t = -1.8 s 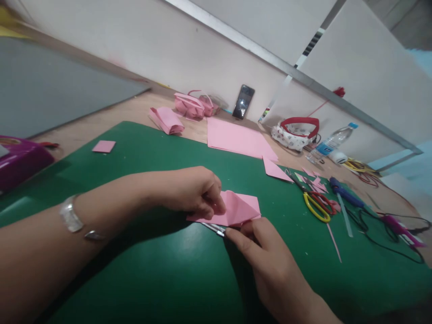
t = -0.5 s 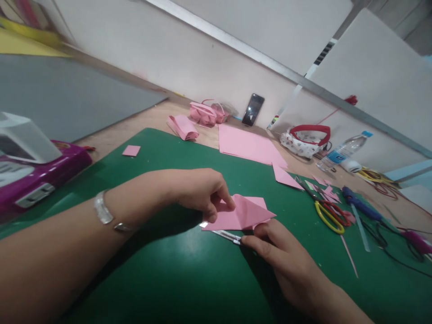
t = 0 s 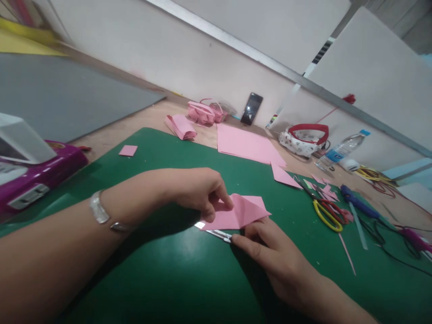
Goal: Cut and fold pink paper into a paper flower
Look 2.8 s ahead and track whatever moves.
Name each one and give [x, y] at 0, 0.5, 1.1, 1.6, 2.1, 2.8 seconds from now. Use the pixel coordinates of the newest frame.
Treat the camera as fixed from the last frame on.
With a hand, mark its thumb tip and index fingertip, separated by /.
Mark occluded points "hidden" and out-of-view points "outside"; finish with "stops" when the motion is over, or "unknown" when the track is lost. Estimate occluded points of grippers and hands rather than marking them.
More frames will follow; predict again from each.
metal utility knife: [228, 238] [245, 260] hidden hidden [307, 212] [307, 212]
folded pink paper piece: [238, 213] [241, 211] [241, 210] [252, 177] [249, 176] [251, 181]
left hand: [210, 221]/[232, 209] [211, 222]/[232, 213] [228, 196]/[237, 202] [264, 178]/[256, 181] [265, 182]/[251, 187] [267, 190]/[253, 197]
right hand: [243, 252]/[237, 250] [261, 250]/[270, 264] [265, 201]/[257, 206] [269, 191]/[264, 190] [267, 196]/[267, 203] [265, 199]/[266, 204]

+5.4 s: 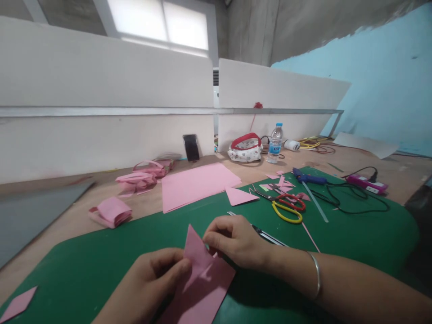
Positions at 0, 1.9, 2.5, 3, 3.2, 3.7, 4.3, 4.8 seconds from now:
metal utility knife: [261, 233] [274, 258] [279, 275] [264, 281] [259, 277] [255, 279] [261, 287] [244, 294]
folded pink paper piece: [197, 257] hidden [227, 283] [227, 272] [228, 270] [233, 273] stops
right hand: [205, 239]/[206, 251] [298, 272]/[277, 259] [306, 289]/[283, 276] [281, 283]/[269, 285] [274, 275]/[270, 284] [261, 286]/[262, 288] [264, 293]/[281, 295] [248, 306]/[257, 310]

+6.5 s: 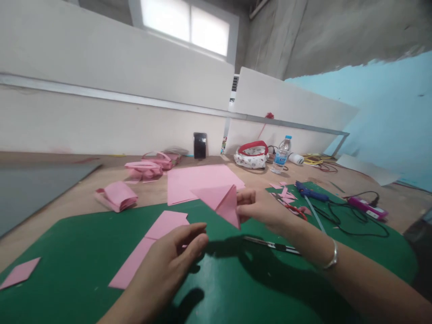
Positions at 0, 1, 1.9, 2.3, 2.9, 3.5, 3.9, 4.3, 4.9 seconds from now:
folded pink paper triangle: [221, 201] [203, 241] [202, 227] [204, 236] [207, 246] [215, 267] [213, 239] [212, 228] [212, 226]
left hand: [209, 231]/[209, 228] [205, 235]/[204, 241] [209, 233]/[208, 250] unknown
right hand: [238, 213]/[225, 209] [225, 221]/[215, 212] [220, 230]/[219, 227] [218, 234]/[217, 239] [219, 237]/[218, 246] [214, 254]/[215, 261] [217, 226]/[226, 234] [214, 236]/[219, 248] [219, 228]/[213, 228]

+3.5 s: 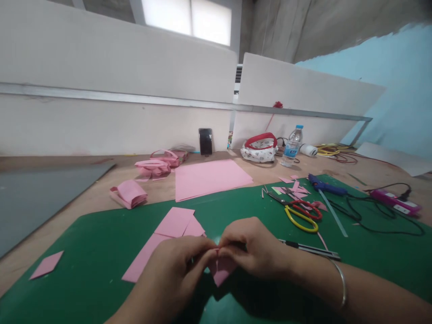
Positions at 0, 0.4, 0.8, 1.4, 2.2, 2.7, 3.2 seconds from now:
metal utility knife: [297, 246] [297, 246] [297, 246] [297, 246] [274, 243] [288, 243] [303, 246]
folded pink paper triangle: [221, 266] [218, 238] [217, 226] [218, 224] [226, 244] [240, 276] [244, 307]
left hand: [216, 246]/[218, 269] [210, 230]/[209, 256] [208, 227]/[208, 248] [207, 232]/[210, 229] [213, 241]/[217, 244] [231, 276]/[235, 278] [229, 286]/[241, 280]
right hand: [220, 253]/[221, 260] [222, 224]/[232, 232] [219, 234]/[225, 246] [224, 226]/[218, 226] [248, 242]/[246, 251] [312, 250]/[291, 246] [272, 292]/[257, 275]

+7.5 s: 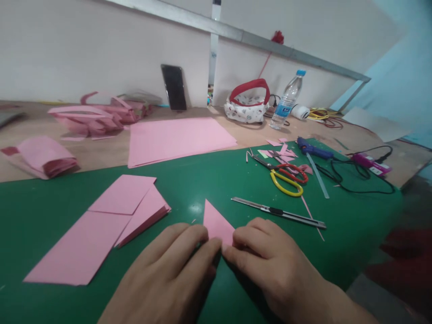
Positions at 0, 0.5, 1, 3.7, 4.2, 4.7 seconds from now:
metal utility knife: [277, 212] [277, 212] [277, 212] [270, 246] [265, 251] [265, 246]
right hand: [235, 258]/[225, 259] [253, 260]/[236, 252] [261, 257]/[238, 249] [292, 248]/[270, 241] [276, 257]/[265, 248] [284, 249]/[262, 243]

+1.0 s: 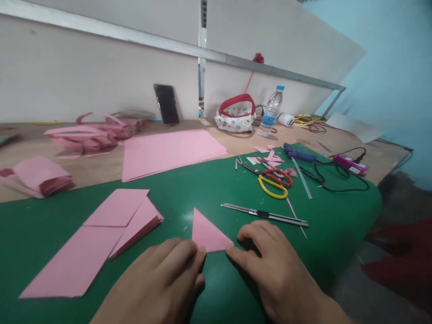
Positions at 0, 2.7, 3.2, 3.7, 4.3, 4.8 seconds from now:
metal utility knife: [264, 214] [255, 246] [252, 251] [251, 246] [248, 247] [243, 258]
right hand: [247, 256]/[226, 251] [276, 246]/[257, 241] [263, 256]/[252, 249] [269, 248]/[249, 244] [264, 248]/[249, 245] [259, 267]/[245, 260]

